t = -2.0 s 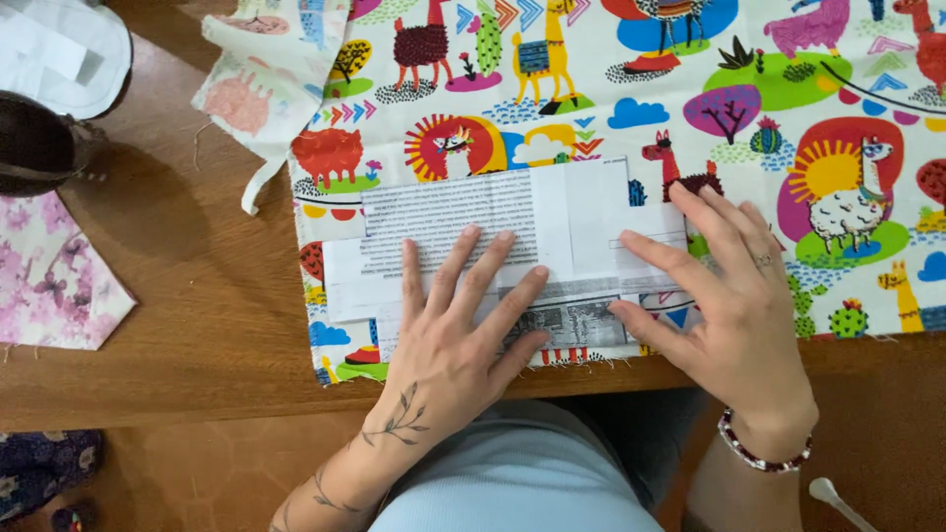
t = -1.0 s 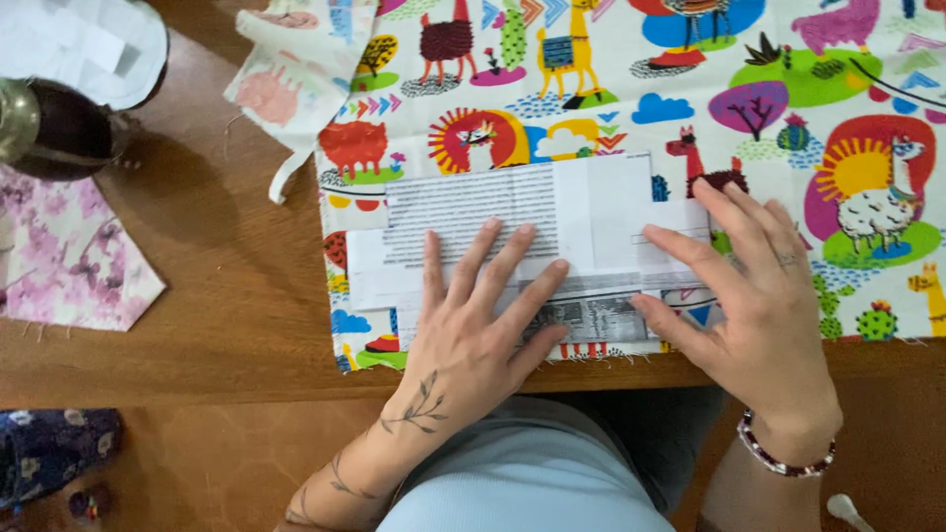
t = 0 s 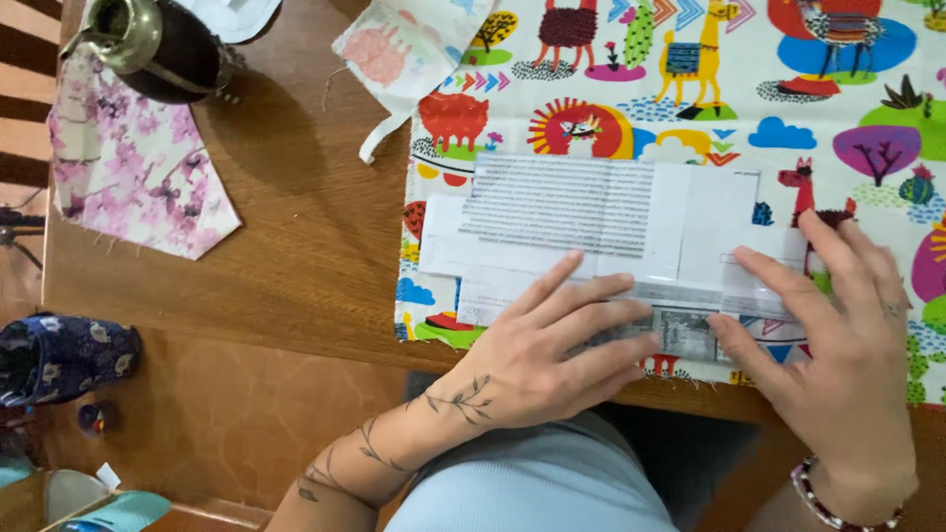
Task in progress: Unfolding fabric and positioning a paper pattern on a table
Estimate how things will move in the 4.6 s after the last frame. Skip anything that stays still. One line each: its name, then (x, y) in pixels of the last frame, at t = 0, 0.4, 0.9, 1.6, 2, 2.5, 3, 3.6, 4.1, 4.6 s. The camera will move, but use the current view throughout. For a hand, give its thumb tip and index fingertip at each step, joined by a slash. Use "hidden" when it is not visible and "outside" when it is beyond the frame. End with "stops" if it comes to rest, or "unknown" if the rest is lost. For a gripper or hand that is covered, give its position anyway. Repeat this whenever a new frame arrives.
printed paper pattern: (609, 257) (616, 221) (620, 204) (616, 196) (616, 198) (615, 198) (626, 146) (660, 112) (615, 185) (615, 190)
left hand: (643, 363)/(654, 341) (636, 354)/(643, 330) (649, 370)/(645, 266) (648, 357)/(645, 257) (651, 356)/(646, 260) (648, 352)/(656, 272) (626, 391)/(639, 383) (627, 390)/(637, 383) (633, 380)/(643, 363) (649, 390)/(646, 273)
right hand: (723, 317)/(747, 249) (732, 283)/(755, 214) (734, 270)/(755, 202) (733, 268)/(756, 198) (734, 267)/(754, 197) (696, 319)/(755, 196) (767, 262)/(763, 205) (804, 240)/(797, 210) (715, 303)/(749, 208) (716, 306)/(756, 209)

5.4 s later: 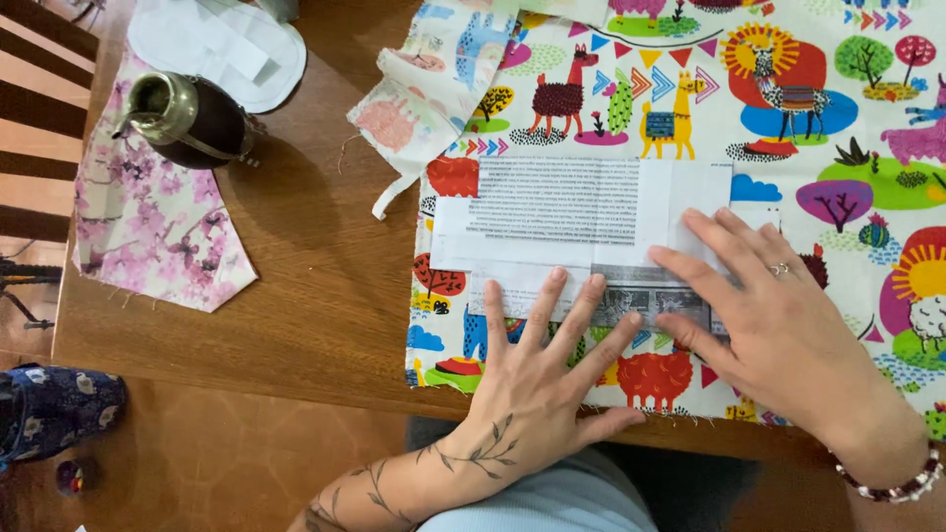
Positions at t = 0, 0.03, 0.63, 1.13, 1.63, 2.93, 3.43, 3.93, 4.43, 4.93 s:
printed paper pattern: (599, 242) (598, 243) (601, 248) (601, 253) (603, 245) (623, 47) (624, 52) (619, 58) outside (629, 56)
colorful llama-print fabric: (695, 145) (695, 145) (695, 145) (727, 158) (694, 156) stops
left hand: (647, 418)/(641, 317) (647, 419)/(641, 317) (558, 147)/(565, 134) outside (605, 94)/(611, 84) (523, 138)/(532, 116) (512, 127)/(528, 116) (529, 136)/(536, 100) (507, 82)/outside (508, 129)/(526, 103)
right hand: (662, 326)/(654, 253) (662, 327)/(654, 253) (651, 346)/(652, 259) (651, 356)/(657, 264) (652, 346)/(658, 255) (675, 132)/(654, 100) (688, 125)/(672, 100) (679, 138)/(676, 104) (776, 57)/(759, 24) (685, 133)/(667, 119)

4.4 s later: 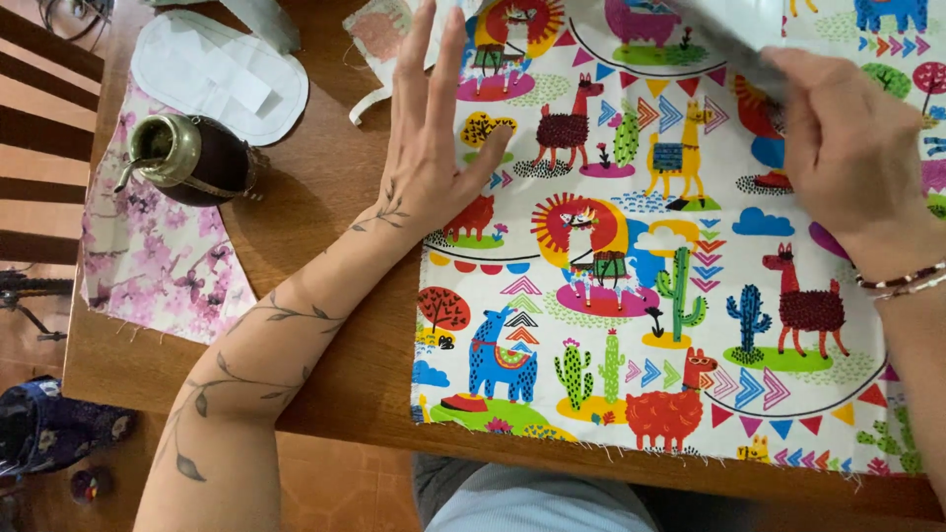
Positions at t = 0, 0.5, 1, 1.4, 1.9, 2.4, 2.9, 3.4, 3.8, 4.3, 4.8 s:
printed paper pattern: (724, 27) (637, 86) (631, 104) (617, 289) (607, 291) (604, 283) (621, 277) (623, 280) (626, 274) stops
left hand: (511, 116)/(455, 27) (513, 160)/(531, 134) (536, 171)/(530, 121) (527, 319)/(536, 281) (628, 414)/(621, 348) (642, 440)/(628, 329) (639, 436)/(628, 335) (643, 452)/(640, 344) (644, 457)/(645, 351) (645, 458)/(645, 350) (645, 475)/(641, 350)
right hand: (791, 86)/(773, 52) (695, 162)/(676, 148) (708, 179)/(676, 156) (713, 373)/(666, 356) (708, 378)/(651, 354) (681, 381)/(646, 348) (689, 368)/(666, 347) (686, 371)/(672, 344) (689, 372)/(675, 339) (687, 373)/(672, 339) (674, 406)/(669, 360)

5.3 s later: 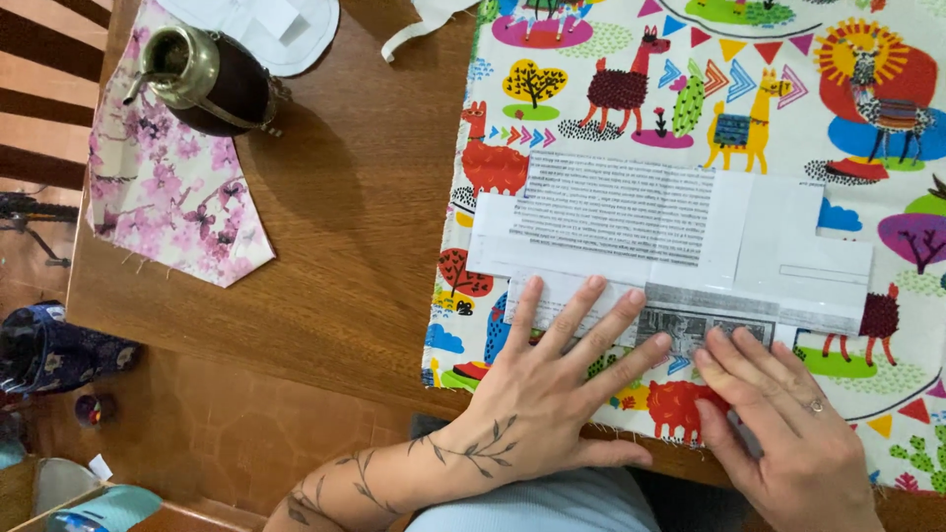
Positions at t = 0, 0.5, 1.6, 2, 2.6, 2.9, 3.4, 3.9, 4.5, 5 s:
printed paper pattern: (667, 257) (666, 260) (652, 246) (654, 251) (647, 245) (642, 251) (647, 249) (656, 255) (674, 260) (664, 261)
left hand: (651, 468)/(669, 339) (655, 463)/(673, 340) (705, 362)/(703, 236) (664, 320)/(655, 224) (605, 321)/(627, 246) (597, 318)/(630, 255) (600, 326)/(634, 257) (615, 337)/(638, 259) (622, 336)/(624, 265) (616, 344)/(635, 264)
right hand: (704, 398)/(701, 354) (858, 312)/(901, 251) (713, 333)/(735, 233) (713, 333)/(740, 237) (709, 345)/(738, 234) (707, 351)/(734, 229) (701, 354)/(730, 225) (693, 360)/(733, 228) (658, 315)/(657, 308) (773, 374)/(752, 361)

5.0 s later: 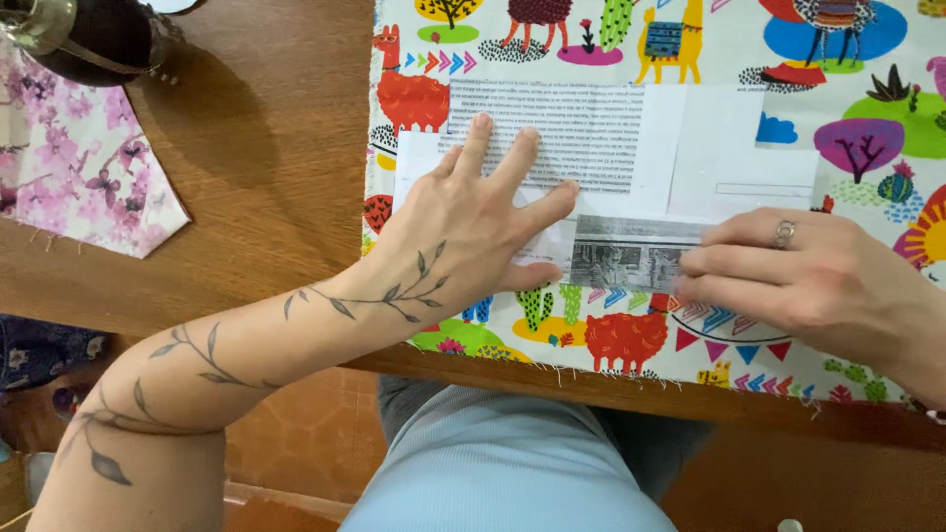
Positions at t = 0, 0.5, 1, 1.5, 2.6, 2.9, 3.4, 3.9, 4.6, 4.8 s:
printed paper pattern: (599, 186) (597, 194) (594, 190) (598, 190) (583, 166) (577, 159) (577, 161) (585, 165) (580, 169) (578, 168)
left hand: (555, 278)/(565, 190) (551, 284)/(572, 193) (456, 277)/(544, 193) (538, 298)/(534, 186) (564, 247)/(580, 141) (562, 251)/(573, 155) (565, 253)/(581, 148) (563, 251)/(579, 149) (565, 262)/(577, 147) (568, 262)/(581, 150)
right hand: (711, 294)/(689, 282) (707, 296)/(668, 215) (710, 292)/(662, 156) (710, 304)/(665, 159) (608, 146)/(598, 111) (604, 127)/(591, 120) (621, 118)/(589, 74) (622, 126)/(592, 80) (631, 131)/(596, 76) (624, 118)/(594, 71)

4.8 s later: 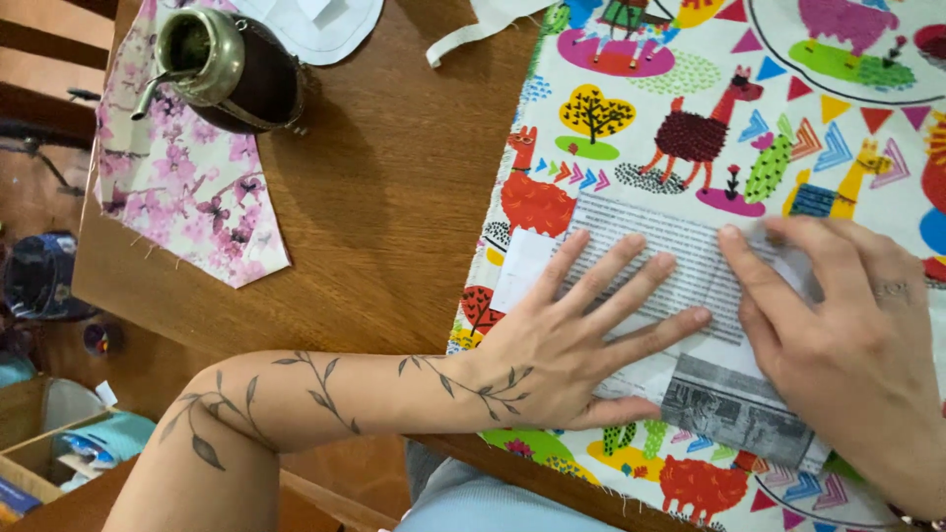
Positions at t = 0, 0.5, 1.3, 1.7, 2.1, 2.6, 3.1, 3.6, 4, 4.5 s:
printed paper pattern: (692, 325) (704, 338) (705, 354) (708, 354) (712, 356) (709, 354) (711, 360) stops
left hand: (661, 418)/(705, 318) (659, 421)/(711, 328) (657, 429)/(714, 340) (656, 424)/(714, 340) (659, 433)/(716, 341) (655, 426)/(723, 358) (711, 436)/(711, 368) (710, 438)/(787, 378) (710, 437)/(788, 368) (711, 439)/(796, 367)
right hand: (749, 283)/(731, 233) (727, 449)/(797, 315) (725, 463)/(796, 327) (726, 464)/(794, 329) (738, 457)/(796, 326) (726, 463)/(796, 328) (724, 461)/(795, 335) (748, 453)/(830, 335) (735, 410)/(793, 317) (720, 417)/(803, 312)

